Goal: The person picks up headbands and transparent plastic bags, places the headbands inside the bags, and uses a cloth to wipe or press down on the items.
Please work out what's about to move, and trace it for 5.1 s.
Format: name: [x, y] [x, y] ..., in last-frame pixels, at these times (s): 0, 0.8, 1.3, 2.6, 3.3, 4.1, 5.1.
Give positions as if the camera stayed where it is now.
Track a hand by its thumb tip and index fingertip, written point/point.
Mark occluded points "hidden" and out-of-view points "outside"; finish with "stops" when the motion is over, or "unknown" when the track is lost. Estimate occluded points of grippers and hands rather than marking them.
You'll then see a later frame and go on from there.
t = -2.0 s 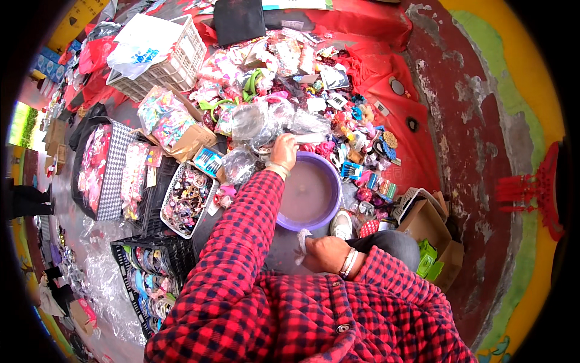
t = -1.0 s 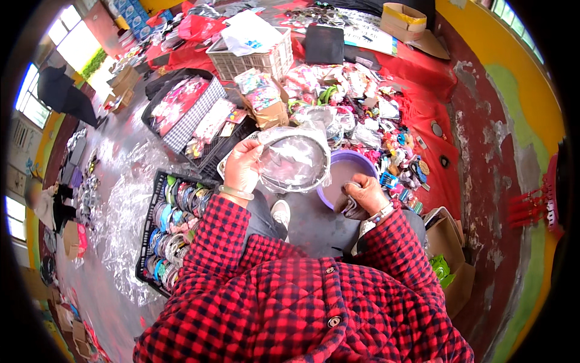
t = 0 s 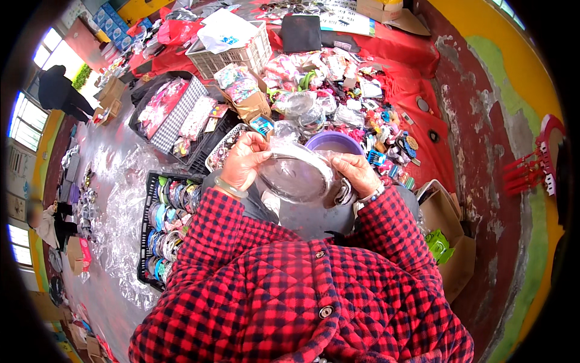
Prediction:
bunch of black and white headbands: [295, 174] [314, 163] [308, 154] [307, 168] [307, 182] [309, 185] [305, 179]
clear plastic bag: [295, 172] [312, 152] [307, 143] [307, 165] [306, 182] [308, 185] [305, 179]
left hand: [267, 153]/[262, 141] [314, 162]/[309, 155] [312, 158]/[312, 153] [290, 144]/[298, 156] [295, 162]/[294, 155] [296, 164]/[305, 160] [300, 167]/[306, 154]

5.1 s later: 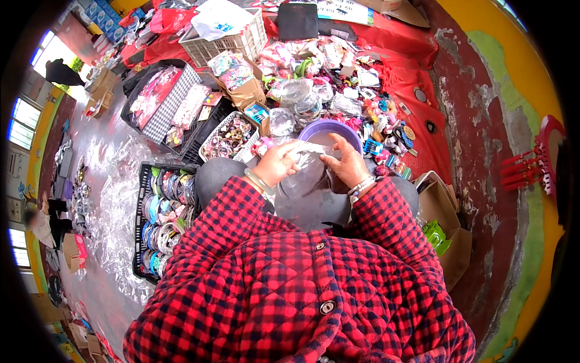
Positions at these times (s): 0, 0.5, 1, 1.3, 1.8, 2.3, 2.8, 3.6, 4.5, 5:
bunch of black and white headbands: [304, 168] [290, 160] [287, 163] [288, 165] [296, 164] [312, 154] [298, 155] [298, 158] [310, 154] [316, 157]
clear plastic bag: [304, 168] [290, 158] [287, 162] [288, 163] [296, 162] [313, 149] [296, 150] [298, 154] [312, 152] [316, 153]
small grey wiping cloth: [336, 182] [335, 187] [334, 192] [332, 195] [331, 189] [330, 176] [335, 183] stops
left hand: [299, 156]/[304, 143] [309, 171]/[318, 154] [310, 182]/[323, 161] [309, 186]/[325, 166] [313, 179]/[319, 165] [318, 168]/[323, 152] [312, 167]/[319, 153] [317, 173]/[323, 156] [309, 161]/[311, 147] [320, 166]/[320, 148]
right hand: [324, 155]/[332, 142] [320, 161]/[324, 162] [318, 168]/[320, 174] [320, 177]/[322, 174] [326, 164]/[332, 168] [334, 150]/[332, 152] [324, 157]/[323, 161] stops

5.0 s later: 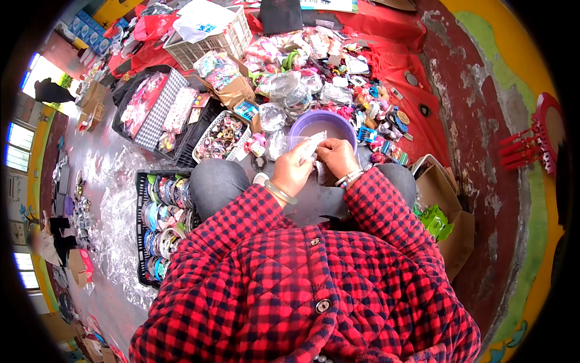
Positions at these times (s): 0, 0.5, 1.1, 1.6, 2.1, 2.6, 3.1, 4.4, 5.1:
bunch of black and white headbands: [306, 150] [308, 147] [310, 147] [309, 147] [312, 150] [311, 156] [271, 163] [279, 155] [294, 149]
clear plastic bag: [306, 146] [308, 145] [310, 145] [309, 143] [312, 147] [316, 151] [295, 157] [295, 122] [303, 107]
small grey wiping cloth: [324, 174] [328, 173] [329, 166] [333, 170] [329, 174] [340, 159] [353, 159] [318, 180] [335, 173]
left hand: [311, 159]/[309, 141] [311, 161]/[310, 143] [316, 159]/[317, 139] [311, 155]/[310, 138] [315, 162]/[313, 143] [309, 167]/[311, 150] [247, 154]/[253, 146] [256, 146]/[266, 136] [271, 134]/[276, 136]
right hand: [318, 149]/[317, 150] [320, 146]/[319, 148] [325, 143]/[327, 146] [322, 143]/[322, 145] [322, 148]/[322, 149] [342, 140]/[344, 140] [347, 132]/[344, 131] [303, 142]/[290, 145] [327, 138]/[320, 143]

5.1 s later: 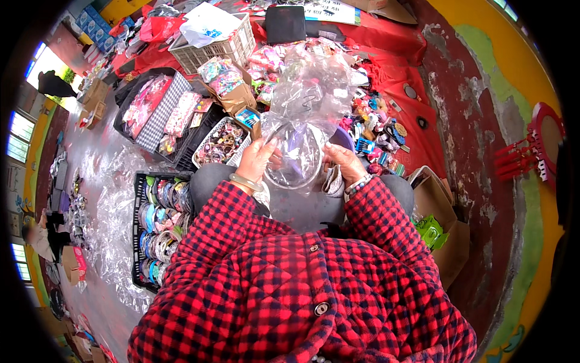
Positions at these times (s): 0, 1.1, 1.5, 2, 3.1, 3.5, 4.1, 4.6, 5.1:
bunch of black and white headbands: [295, 156] [281, 145] [289, 146] [306, 141] [288, 144] [301, 161] [301, 157] [312, 155] [296, 157]
clear plastic bag: [305, 116] [274, 111] [283, 114] [300, 109] [264, 123] [293, 125] [295, 120] [288, 135] [284, 121]
small grey wiping cloth: [333, 181] [328, 192] [325, 190] [326, 183] [322, 187] [336, 181] [334, 177] [326, 181] [317, 186]
left hand: [273, 141]/[278, 144] [250, 136]/[262, 142] [259, 138]/[267, 137] [305, 173]/[294, 139] [282, 147]/[281, 134] [281, 166]/[289, 141] [280, 165]/[281, 143] [299, 151]/[295, 136] [270, 139]/[290, 135]
right hand: [327, 147]/[321, 151] [309, 164]/[302, 159] [313, 161]/[306, 156] [321, 153]/[315, 149] [312, 163]/[317, 148] [324, 153]/[321, 148] [326, 151]/[324, 144] [309, 172]/[308, 159] [305, 162]/[314, 147]

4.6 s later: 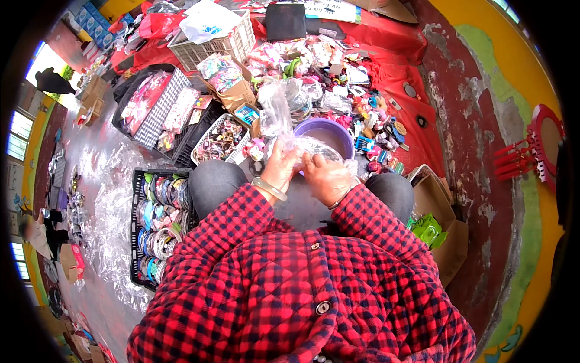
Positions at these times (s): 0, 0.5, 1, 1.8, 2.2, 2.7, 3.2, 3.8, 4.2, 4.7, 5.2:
bunch of black and white headbands: [313, 152] [296, 154] [302, 164] [283, 146] [296, 142] [265, 131] [265, 141] [266, 154] [264, 145] [279, 161] [288, 174]
clear plastic bag: [288, 132] [285, 118] [301, 128] [277, 109] [294, 102] [286, 108] [293, 110] [299, 129] [292, 116] [312, 137] [321, 152]
small grey wiping cloth: [326, 179] [317, 183] [345, 163] [314, 184] [317, 183] [332, 176] [342, 169] [360, 169] [356, 183] [329, 177] [329, 192]
left hand: [299, 148]/[295, 133] [271, 136]/[290, 132] [270, 136]/[289, 139] [235, 124]/[259, 122] [288, 147]/[284, 140] [236, 133]/[247, 134] [242, 134]/[248, 133] [235, 139]/[251, 139] [230, 135]/[239, 129] [250, 146]/[260, 131] [268, 149]/[277, 141]
right hand: [309, 169]/[309, 157] [306, 159]/[315, 144] [343, 135]/[340, 135] [307, 152]/[314, 155] [318, 145]/[315, 154] [341, 138]/[340, 146] [334, 131]/[354, 112] [366, 123]/[355, 123] [346, 141]/[338, 134] [329, 139]/[324, 141] [312, 164]/[306, 162]

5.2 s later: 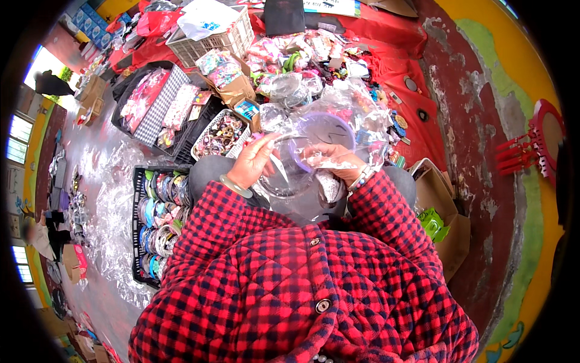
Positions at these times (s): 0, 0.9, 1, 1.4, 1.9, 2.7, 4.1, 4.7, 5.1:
bunch of black and white headbands: [288, 168] [315, 146] [313, 148] [313, 153] [305, 144] [306, 139] [300, 148] [282, 152] [287, 158]
clear plastic bag: [322, 145] [283, 115] [254, 107] [113, 156] [78, 192] hidden hidden hidden hidden
small grey wiping cloth: [330, 186] [349, 173] [352, 175] [353, 176] [339, 174] [337, 172] [324, 168] [336, 158] [344, 133]
left hand: [268, 143]/[277, 134] [226, 127]/[238, 124] [203, 126]/[214, 123] [109, 178]/[115, 177] [80, 207]/[88, 206] [270, 136]/[290, 140] [302, 161]/[297, 152] [280, 154]/[280, 141] [288, 158]/[289, 153]
right hand: [313, 158]/[306, 156] [340, 135]/[338, 142] [342, 138]/[340, 147] [340, 142]/[336, 146] [333, 136]/[329, 142] [335, 135]/[324, 135] [319, 140]/[317, 140] [341, 137]/[339, 136] [359, 125]/[356, 123]

